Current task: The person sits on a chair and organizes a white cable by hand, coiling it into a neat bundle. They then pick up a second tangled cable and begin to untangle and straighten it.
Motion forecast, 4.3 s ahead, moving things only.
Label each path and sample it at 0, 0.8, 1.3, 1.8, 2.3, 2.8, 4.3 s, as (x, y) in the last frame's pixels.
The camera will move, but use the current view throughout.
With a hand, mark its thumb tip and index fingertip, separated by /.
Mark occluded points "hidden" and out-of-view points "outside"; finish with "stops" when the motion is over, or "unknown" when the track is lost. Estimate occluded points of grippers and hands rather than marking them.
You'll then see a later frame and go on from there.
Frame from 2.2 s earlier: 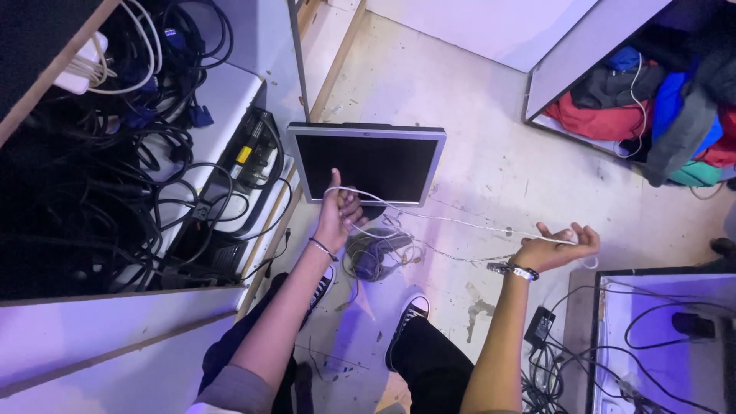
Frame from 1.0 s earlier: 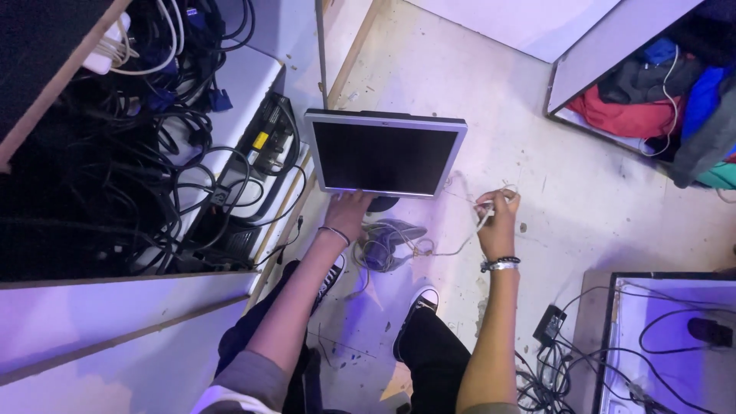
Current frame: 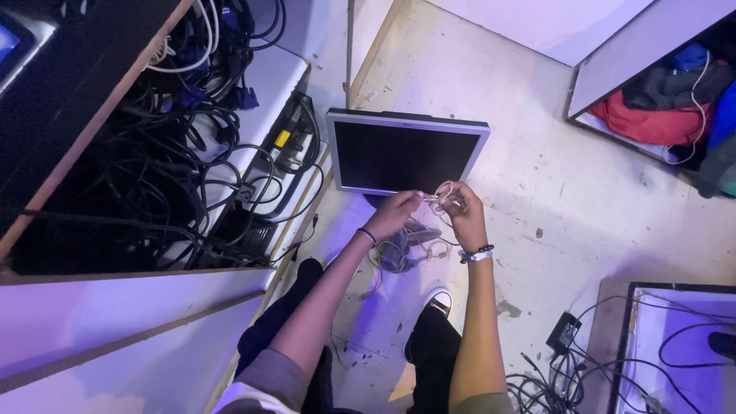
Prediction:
white cable: (438, 199) (429, 197) (433, 197) (437, 192) (429, 194) (427, 195) (459, 207)
left hand: (422, 196)/(427, 197) (415, 186)/(419, 187) (426, 202)/(427, 194) (429, 195)/(430, 187) (423, 210)/(421, 197) (428, 205)/(425, 192) (459, 211)/(456, 200)
right hand: (439, 200)/(439, 190) (443, 192)/(433, 193) (430, 198)/(431, 190) (444, 191)/(446, 186) (443, 192)/(446, 178) (436, 196)/(440, 193) (493, 206)/(495, 205)

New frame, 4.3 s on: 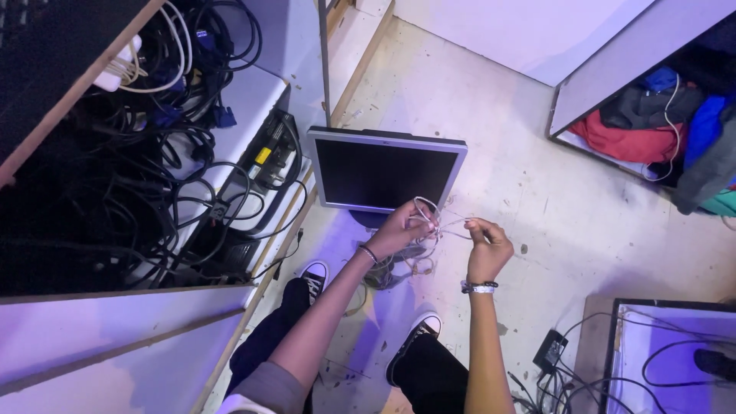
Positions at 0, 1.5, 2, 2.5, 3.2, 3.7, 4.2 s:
white cable: (435, 223) (387, 230) (362, 210) (362, 201) (381, 206) (405, 201) (417, 199)
left hand: (434, 226)/(431, 216) (394, 215)/(389, 209) (343, 183)/(338, 180) (320, 176)/(314, 180) (375, 216)/(373, 193) (373, 236)/(366, 214) (349, 191)/(360, 205)
right hand: (467, 222)/(469, 221) (392, 233)/(395, 232) (422, 216)/(417, 230) (449, 199)/(433, 213) (385, 217)/(388, 220) (430, 203)/(428, 206) (467, 202)/(464, 208)

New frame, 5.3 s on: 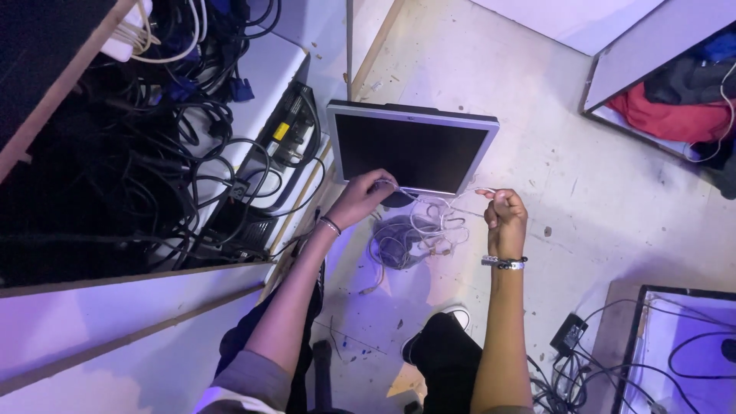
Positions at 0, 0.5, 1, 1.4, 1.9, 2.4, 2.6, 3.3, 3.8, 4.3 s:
white cable: (438, 219) (449, 216) (448, 222) (444, 214) (434, 199) (444, 190) (426, 185) (424, 158) (447, 191) (439, 190)
left hand: (393, 187)/(398, 182) (435, 236)/(432, 208) (434, 223)/(434, 229) (440, 213)/(434, 217) (417, 203)/(427, 204) (402, 194)/(416, 193) (382, 176)/(393, 171) (378, 168)/(373, 156) (431, 196)/(427, 184) (410, 173)/(408, 160)
right hand: (497, 193)/(495, 197) (493, 187)/(490, 193) (499, 188)/(496, 194) (492, 189)/(490, 195) (492, 194)/(492, 200) (503, 199)/(504, 203) (496, 200)/(496, 205) (519, 196)/(506, 202) (438, 211)/(436, 211) (468, 235)/(467, 230)

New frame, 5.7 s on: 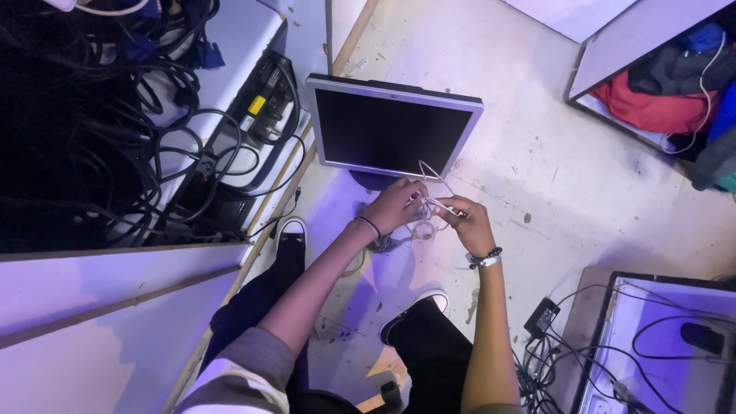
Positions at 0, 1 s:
white cable: (429, 200) (417, 173)
left hand: (421, 202)/(426, 194) (394, 171)/(403, 168)
right hand: (434, 211)/(435, 201) (473, 187)/(474, 178)

